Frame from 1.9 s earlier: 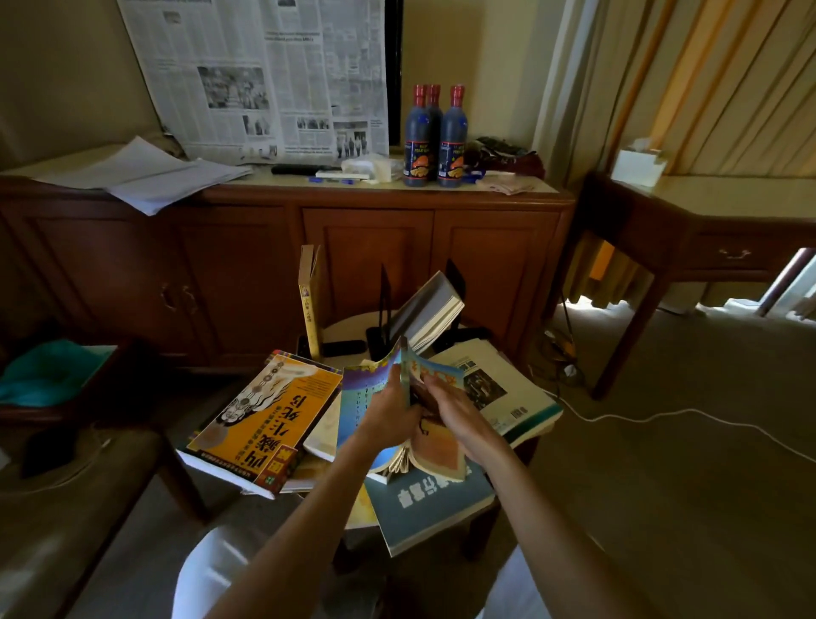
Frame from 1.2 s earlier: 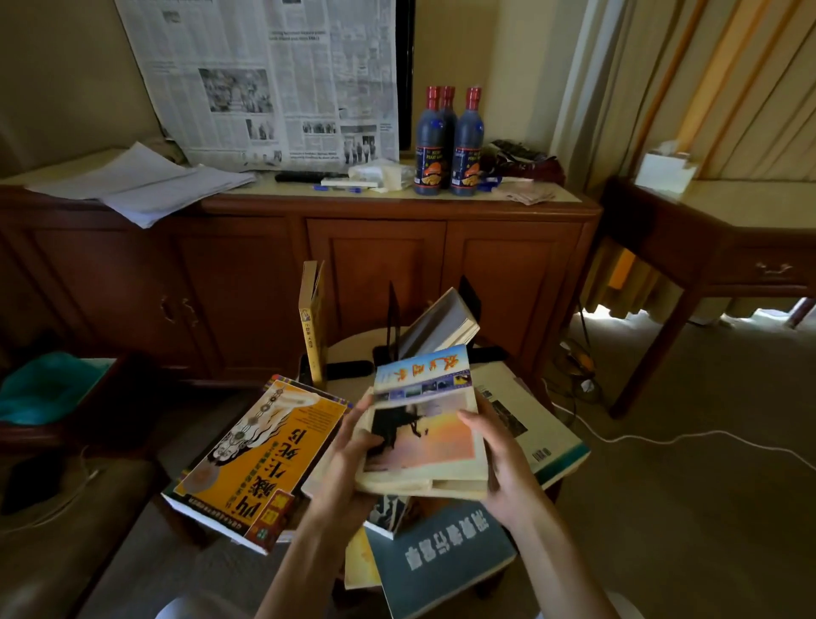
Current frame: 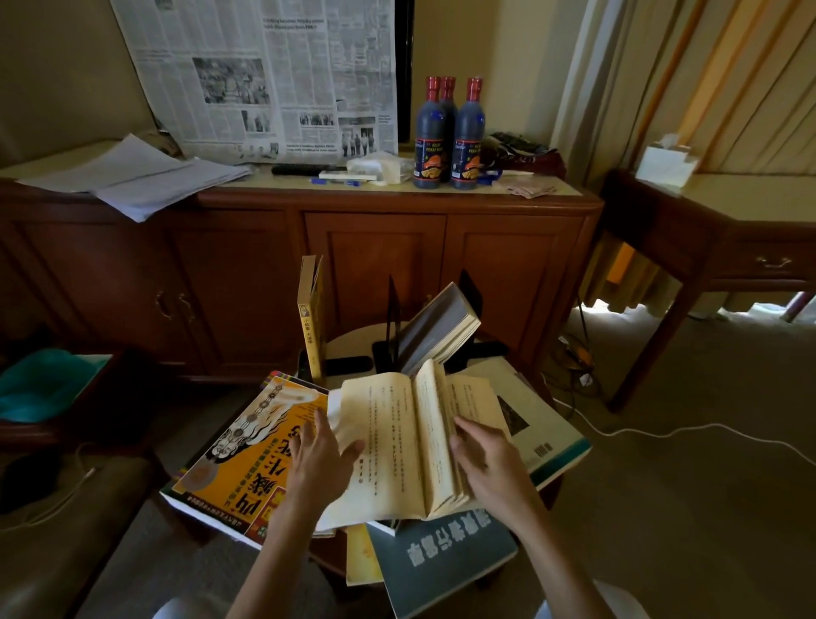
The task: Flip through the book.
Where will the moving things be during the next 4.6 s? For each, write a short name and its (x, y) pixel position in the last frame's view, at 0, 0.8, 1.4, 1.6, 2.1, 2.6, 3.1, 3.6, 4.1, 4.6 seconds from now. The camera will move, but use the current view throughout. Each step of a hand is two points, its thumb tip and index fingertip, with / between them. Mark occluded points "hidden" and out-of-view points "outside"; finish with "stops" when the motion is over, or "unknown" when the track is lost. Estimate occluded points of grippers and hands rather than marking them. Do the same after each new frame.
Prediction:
left hand: (362, 441)/(317, 407) (384, 453)/(388, 411) (398, 461)/(379, 418) (399, 463)/(378, 420) (390, 447)/(376, 414) (402, 444)/(366, 398) (410, 431)/(402, 389) (405, 428)/(404, 412) (418, 466)/(393, 411) (398, 461)/(387, 419)
right hand: (450, 444)/(443, 423) (417, 452)/(417, 416) (411, 479)/(435, 435) (417, 472)/(438, 430) (427, 470)/(428, 433) (439, 469)/(450, 433) (425, 475)/(437, 427) (399, 492)/(418, 431) (391, 468)/(401, 467) (438, 477)/(433, 444)

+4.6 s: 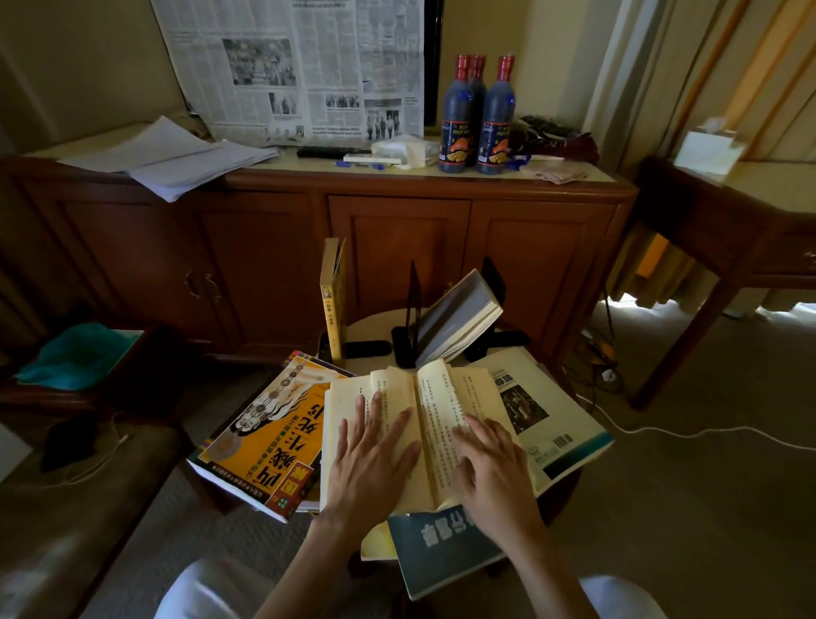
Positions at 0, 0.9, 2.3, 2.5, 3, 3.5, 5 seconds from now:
left hand: (415, 443)/(405, 401) (440, 450)/(402, 391) (387, 480)/(365, 429) (393, 424)/(368, 388) (395, 429)/(387, 389) (392, 483)/(380, 450) (420, 441)/(422, 399)
right hand: (455, 461)/(450, 429) (423, 459)/(431, 407) (403, 451)/(398, 407) (394, 470)/(403, 410) (397, 456)/(402, 409) (397, 455)/(406, 408) (435, 474)/(426, 428)

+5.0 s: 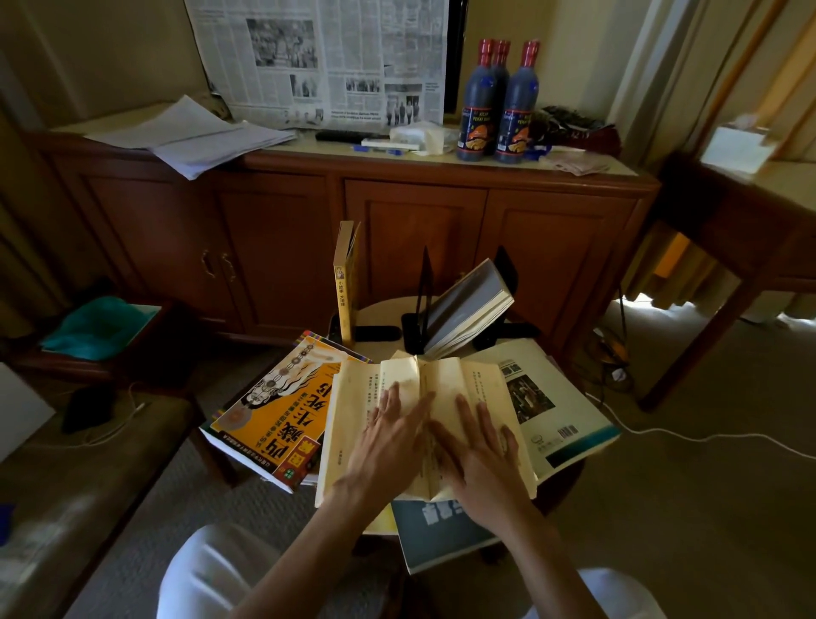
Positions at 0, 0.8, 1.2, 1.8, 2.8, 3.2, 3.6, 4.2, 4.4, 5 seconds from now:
left hand: (425, 422)/(429, 382) (412, 419)/(384, 382) (413, 403)/(394, 363) (415, 412)/(395, 382) (393, 411)/(378, 351) (355, 443)/(367, 394) (403, 400)/(380, 364) (376, 467)/(371, 424) (377, 448)/(341, 406) (376, 431)/(351, 430)
right hand: (438, 455)/(432, 410) (437, 450)/(431, 414) (438, 448)/(434, 412) (439, 426)/(435, 390) (430, 467)/(420, 437) (429, 469)/(423, 430) (430, 468)/(422, 433) (433, 457)/(427, 424) (460, 435)/(498, 400) (472, 443)/(493, 435)

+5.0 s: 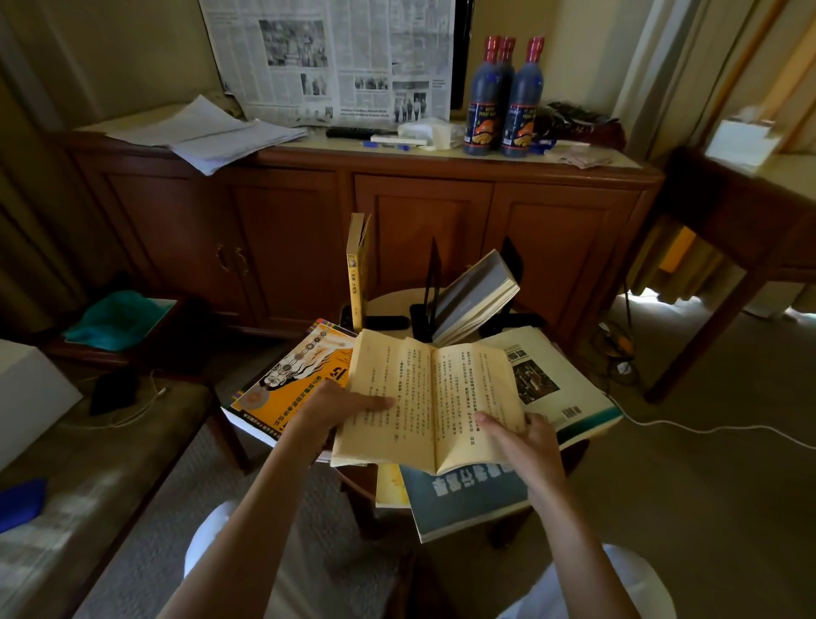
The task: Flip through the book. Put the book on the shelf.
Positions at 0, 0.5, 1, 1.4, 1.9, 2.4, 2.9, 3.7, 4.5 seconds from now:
blue paperback with sunset cover: (432, 402) (448, 378) (478, 373) (467, 383) (473, 371) (465, 386) (451, 376) (433, 362) (446, 316)
left hand: (389, 408)/(365, 408) (429, 364)/(417, 353) (461, 382)/(437, 361) (447, 396)/(440, 371) (451, 361)/(449, 355) (442, 369)/(447, 353) (425, 359)/(425, 351) (399, 363)/(402, 349) (403, 361)/(404, 364)
right hand: (480, 419)/(500, 413) (483, 395)/(478, 377) (491, 403)/(488, 385) (462, 394)/(471, 391) (478, 358)/(477, 395) (482, 357)/(472, 366) (468, 381)/(461, 387) (467, 392)/(467, 383) (466, 360)/(472, 352)

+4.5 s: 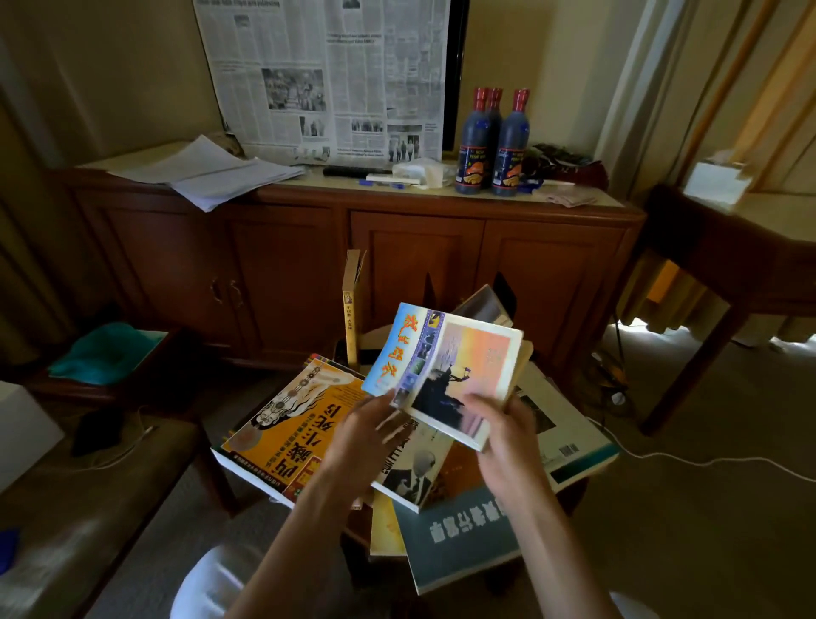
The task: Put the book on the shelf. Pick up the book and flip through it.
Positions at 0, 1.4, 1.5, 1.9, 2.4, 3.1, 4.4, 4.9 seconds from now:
blue paperback with sunset cover: (445, 374) (372, 301) (365, 302) (357, 307) (401, 325) stops
gray-covered book: (486, 308) (486, 308) (486, 308) (486, 308) (486, 308) (469, 328) (464, 376) (445, 403)
left hand: (399, 401)/(399, 403) (340, 377)/(310, 358) (341, 376)/(310, 358) (341, 377)/(310, 358) (341, 377)/(311, 359) (340, 379)/(313, 361) (472, 402)/(459, 355) (402, 402)/(403, 381)
right hand: (462, 401)/(467, 392) (367, 327)/(378, 326) (361, 332)/(364, 328) (351, 360)/(356, 337) (368, 353)/(378, 320) (465, 331)/(475, 342) (467, 338)/(486, 369) (478, 396)/(508, 354)

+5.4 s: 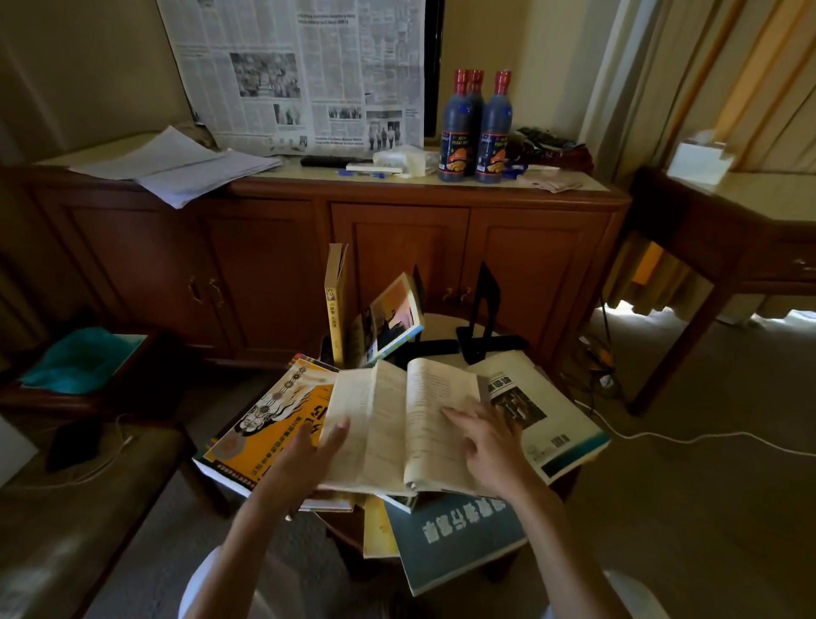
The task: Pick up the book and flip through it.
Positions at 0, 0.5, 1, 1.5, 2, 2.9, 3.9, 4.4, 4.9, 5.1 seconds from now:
gray-covered book: (405, 428) (407, 432) (418, 445) (421, 444) (426, 437) (422, 445) stops
left hand: (348, 424)/(330, 430) (388, 436)/(361, 403) (377, 432)/(381, 419) (400, 430)/(375, 415) (406, 457)/(400, 405) (436, 408)/(424, 372) (428, 413)/(422, 379) (431, 415)/(423, 379) (404, 397)/(386, 375) (378, 391)/(384, 377)
right hand: (461, 442)/(443, 404) (444, 443)/(431, 402) (424, 454)/(426, 413) (393, 482)/(427, 403) (417, 468)/(414, 445) (477, 472)/(462, 434) (448, 475)/(446, 446) (449, 464)/(449, 429) (439, 408)/(436, 399) (431, 440)/(436, 426)

